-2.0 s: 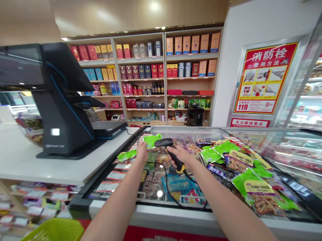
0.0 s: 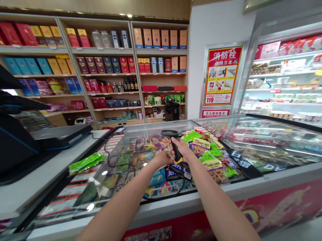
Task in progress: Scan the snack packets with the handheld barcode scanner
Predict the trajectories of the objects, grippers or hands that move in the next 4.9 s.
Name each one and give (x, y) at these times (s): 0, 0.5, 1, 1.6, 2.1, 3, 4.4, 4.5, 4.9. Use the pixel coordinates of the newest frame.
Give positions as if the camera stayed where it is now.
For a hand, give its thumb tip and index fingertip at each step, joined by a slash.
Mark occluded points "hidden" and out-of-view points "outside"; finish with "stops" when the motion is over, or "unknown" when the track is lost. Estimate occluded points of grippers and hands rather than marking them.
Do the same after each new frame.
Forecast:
black and yellow handheld barcode scanner: (174, 141) (173, 138) (173, 147) (171, 146) (142, 148) (122, 157) (175, 142) stops
black and purple snack packet: (174, 167) (162, 141) (151, 139) (150, 140) (118, 147) (67, 188) stops
left hand: (174, 163)/(169, 161) (159, 141)/(157, 142) (145, 139)/(145, 139) (146, 140)/(144, 140) (112, 147)/(111, 148) (104, 153)/(104, 150) (152, 134)/(150, 134) stops
right hand: (170, 137)/(172, 146) (170, 134)/(171, 140) (167, 145)/(171, 149) (167, 145)/(171, 150) (136, 146)/(141, 150) (116, 157)/(121, 159) (170, 140)/(174, 143) stops

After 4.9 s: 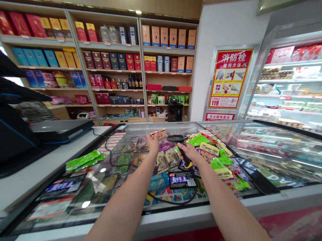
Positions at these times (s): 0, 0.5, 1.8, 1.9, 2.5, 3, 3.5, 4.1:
black and yellow handheld barcode scanner: (180, 145) (156, 147) (180, 147) (186, 147) (180, 146) (179, 150) (174, 151) (128, 159)
orange-brown snack packet: (158, 135) (126, 143) (71, 176) stops
black and purple snack packet: (182, 180) (182, 180) (182, 180) (184, 181) (155, 143) (157, 142) (155, 143) (99, 162)
left hand: (156, 134)/(154, 134) (122, 141)/(120, 142) (175, 182)/(172, 172) (176, 178)/(173, 172) (148, 140)/(148, 139) (150, 140)/(151, 139) (148, 140)/(149, 139) (90, 158)/(93, 157)
right hand: (176, 144)/(180, 148) (151, 146)/(156, 149) (175, 144)/(179, 150) (180, 143)/(184, 149) (174, 143)/(178, 148) (174, 148)/(178, 152) (169, 149)/(174, 154) (123, 159)/(127, 162)

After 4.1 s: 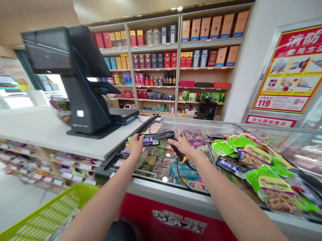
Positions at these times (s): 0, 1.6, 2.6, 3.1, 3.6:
black and yellow handheld barcode scanner: (171, 142) (235, 143) (228, 149) (226, 149) (185, 140)
black and purple snack packet: (149, 140) (125, 155) stops
black and purple snack packet: (231, 166) (224, 151) (201, 132) (200, 133) (159, 133)
left hand: (142, 135)/(143, 136) (217, 146)/(212, 144) (195, 133)/(194, 133) (193, 132)/(192, 132) (153, 132)/(152, 132)
right hand: (167, 141)/(170, 144) (229, 138)/(231, 145) (222, 146)/(227, 152) (221, 144)/(224, 150) (181, 138)/(184, 142)

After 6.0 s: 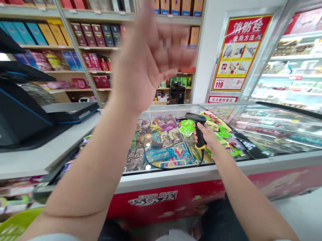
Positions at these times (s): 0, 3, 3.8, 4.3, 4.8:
black and yellow handheld barcode scanner: (198, 127) (126, 133) (173, 124) (189, 124) (203, 125)
left hand: (163, 83)/(168, 92) (97, 129)/(97, 127) unknown
right hand: (195, 124)/(197, 128) (121, 130)/(126, 135) (169, 120)/(172, 127) (187, 121)/(186, 127) (202, 123)/(200, 127)

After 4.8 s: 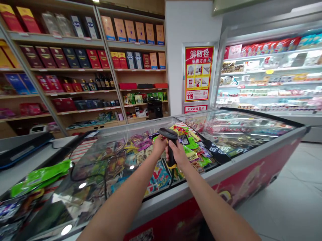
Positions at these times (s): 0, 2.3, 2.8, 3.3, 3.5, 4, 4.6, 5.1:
black and yellow handheld barcode scanner: (170, 142) (105, 161) (128, 154) (156, 143) (163, 140) (175, 139) (160, 145) (157, 150)
small green snack packet: hidden (173, 136) (173, 136) (173, 136) (171, 136) (166, 138) (145, 136) (146, 137)
left hand: (166, 137)/(165, 138) (22, 171)/(9, 180) unknown
right hand: (168, 140)/(168, 143) (98, 159)/(106, 163) (121, 152)/(129, 157) unknown

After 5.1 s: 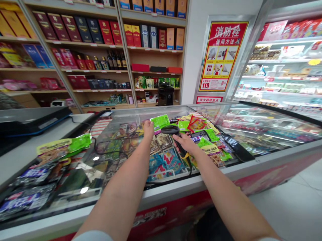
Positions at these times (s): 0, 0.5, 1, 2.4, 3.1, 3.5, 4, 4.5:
black and yellow handheld barcode scanner: (175, 137) (171, 133) (166, 131) (98, 144) (152, 126) (179, 123) (174, 124) (173, 129)
small green snack packet: (160, 123) (159, 121) (153, 119) (67, 144) (62, 147) stops
small green snack packet: (184, 126) (184, 126) (184, 126) (184, 126) (184, 126) (184, 126) (165, 122) (160, 118)
left hand: (152, 122)/(152, 123) (151, 122)/(150, 123) (145, 122)/(145, 123) (48, 142)/(51, 143) (138, 132)/(136, 134) (170, 127)/(167, 130) (161, 123)/(161, 125) (154, 121)/(155, 122)
right hand: (171, 136)/(174, 140) (166, 129)/(169, 135) (163, 127)/(165, 133) (89, 141)/(97, 146) (147, 125)/(152, 129) (176, 119)/(177, 125) (171, 121)/(173, 127) (168, 126)/(172, 131)

